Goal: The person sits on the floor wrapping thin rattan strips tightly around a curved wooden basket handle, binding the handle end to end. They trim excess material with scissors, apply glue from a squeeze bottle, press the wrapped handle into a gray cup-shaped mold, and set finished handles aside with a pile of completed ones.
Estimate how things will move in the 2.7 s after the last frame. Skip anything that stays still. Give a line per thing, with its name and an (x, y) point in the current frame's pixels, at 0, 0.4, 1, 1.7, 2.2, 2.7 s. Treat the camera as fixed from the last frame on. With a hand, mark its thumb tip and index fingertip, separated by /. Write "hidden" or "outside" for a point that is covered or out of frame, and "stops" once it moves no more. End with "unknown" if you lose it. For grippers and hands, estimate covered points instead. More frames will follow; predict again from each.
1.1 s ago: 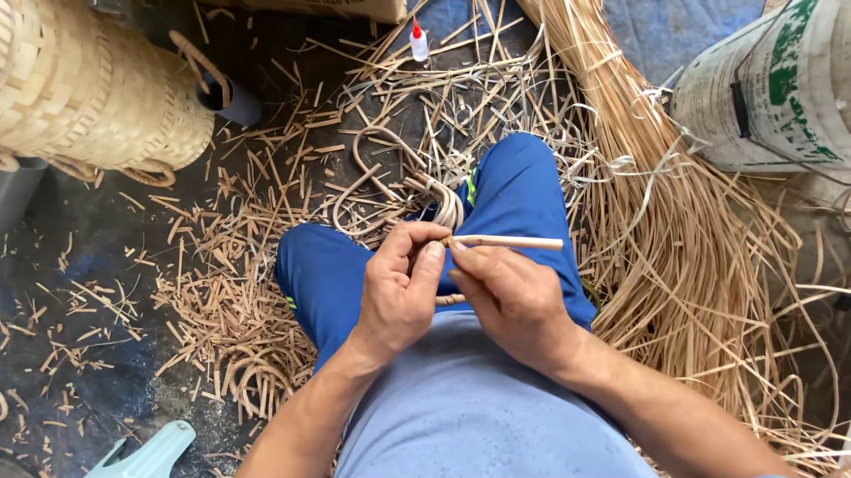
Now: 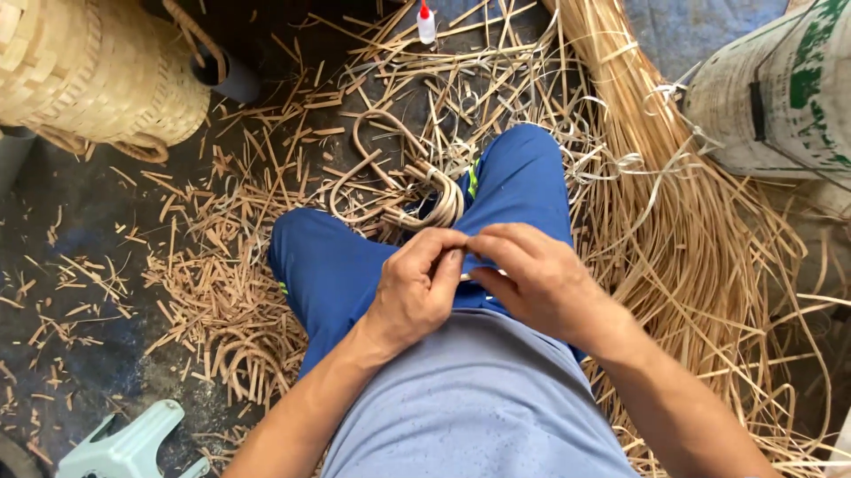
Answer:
left hand: (456, 248)/(463, 237) (459, 267)/(461, 251) (465, 270)/(470, 259) stops
right hand: (480, 268)/(474, 243) (491, 261)/(487, 255) (493, 264)/(482, 264) (484, 261)/(480, 265) (480, 277)/(488, 261) (481, 277)/(476, 272)

